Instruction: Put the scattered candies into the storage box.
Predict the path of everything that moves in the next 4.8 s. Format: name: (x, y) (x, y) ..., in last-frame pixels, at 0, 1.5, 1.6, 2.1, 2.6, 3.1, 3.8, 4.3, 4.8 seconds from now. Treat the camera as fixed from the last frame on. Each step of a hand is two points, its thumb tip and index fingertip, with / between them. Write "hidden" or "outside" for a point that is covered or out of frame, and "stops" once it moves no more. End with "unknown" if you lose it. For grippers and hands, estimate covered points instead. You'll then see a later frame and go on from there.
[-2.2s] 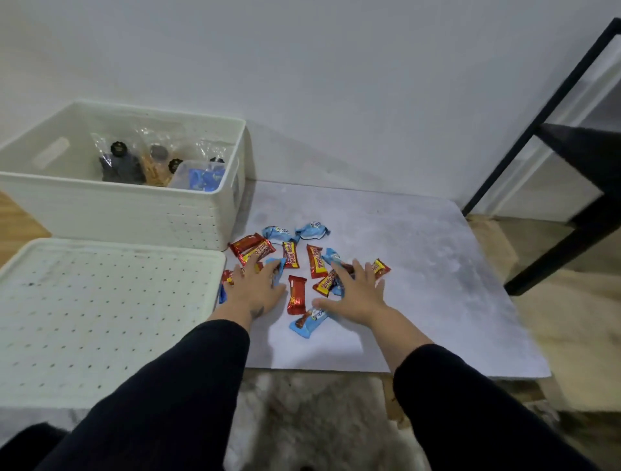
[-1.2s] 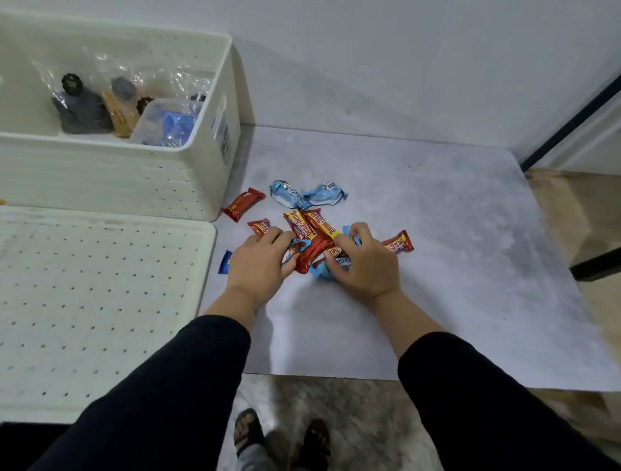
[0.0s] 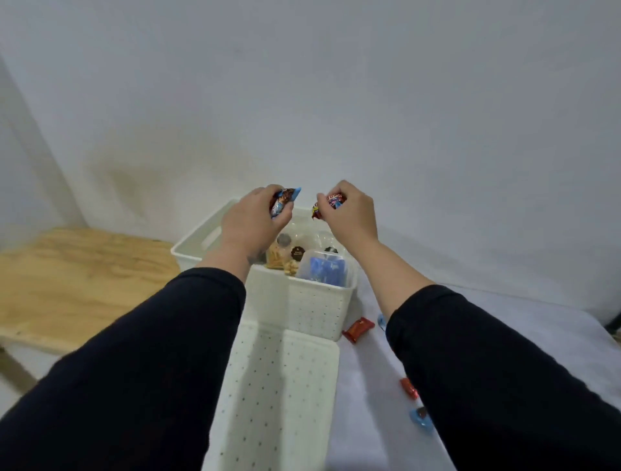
handful of mostly red wrapped candies: (360, 329) (360, 329) (360, 329) (360, 329) (360, 329) (380, 329) (383, 341) (390, 361) (393, 377)
handful of blue and red wrapped candies: (431, 358) (431, 358) (431, 358) (431, 358) (431, 358) (427, 331) (424, 343) (440, 366) (445, 388)
left hand: (291, 201)/(284, 191) (299, 237)/(298, 223) (324, 248)/(323, 230) (438, 376)/(428, 344) (393, 357)/(389, 325) (404, 338)/(400, 311) (412, 350)/(398, 322) (402, 357)/(398, 346) (400, 381)/(394, 374)
right hand: (320, 195)/(328, 204) (302, 234)/(306, 229) (333, 243)/(338, 237) (477, 378)/(479, 363) (408, 389)/(446, 352) (408, 352)/(421, 311) (413, 349)/(424, 342) (428, 369)/(442, 370) (437, 392)/(449, 378)

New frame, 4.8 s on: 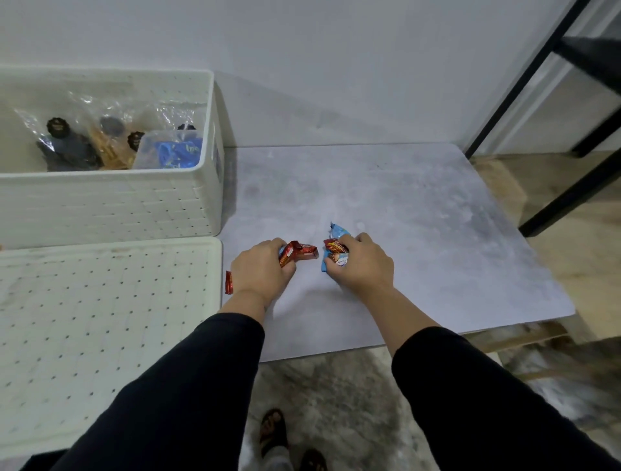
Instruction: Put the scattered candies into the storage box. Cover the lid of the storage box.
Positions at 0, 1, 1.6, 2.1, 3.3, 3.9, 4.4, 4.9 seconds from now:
handful of mostly red wrapped candies: (291, 254) outside (41, 181) hidden hidden hidden hidden hidden
handful of blue and red wrapped candies: (337, 250) (35, 94) (75, 173) hidden hidden hidden hidden hidden
white perforated box lid: (97, 330) (97, 330) (97, 330) (97, 330) (92, 333) outside outside (70, 129)
left hand: (292, 258)/(285, 253) outside (46, 161)/(44, 123) outside/(6, 140) outside outside outside outside
right hand: (328, 256)/(340, 239) (10, 108)/(39, 83) (56, 172)/(74, 149) (29, 156)/(53, 144) (149, 325)/(183, 294) (40, 312)/(106, 257) (7, 142)/(101, 113) (118, 104)/(169, 98)

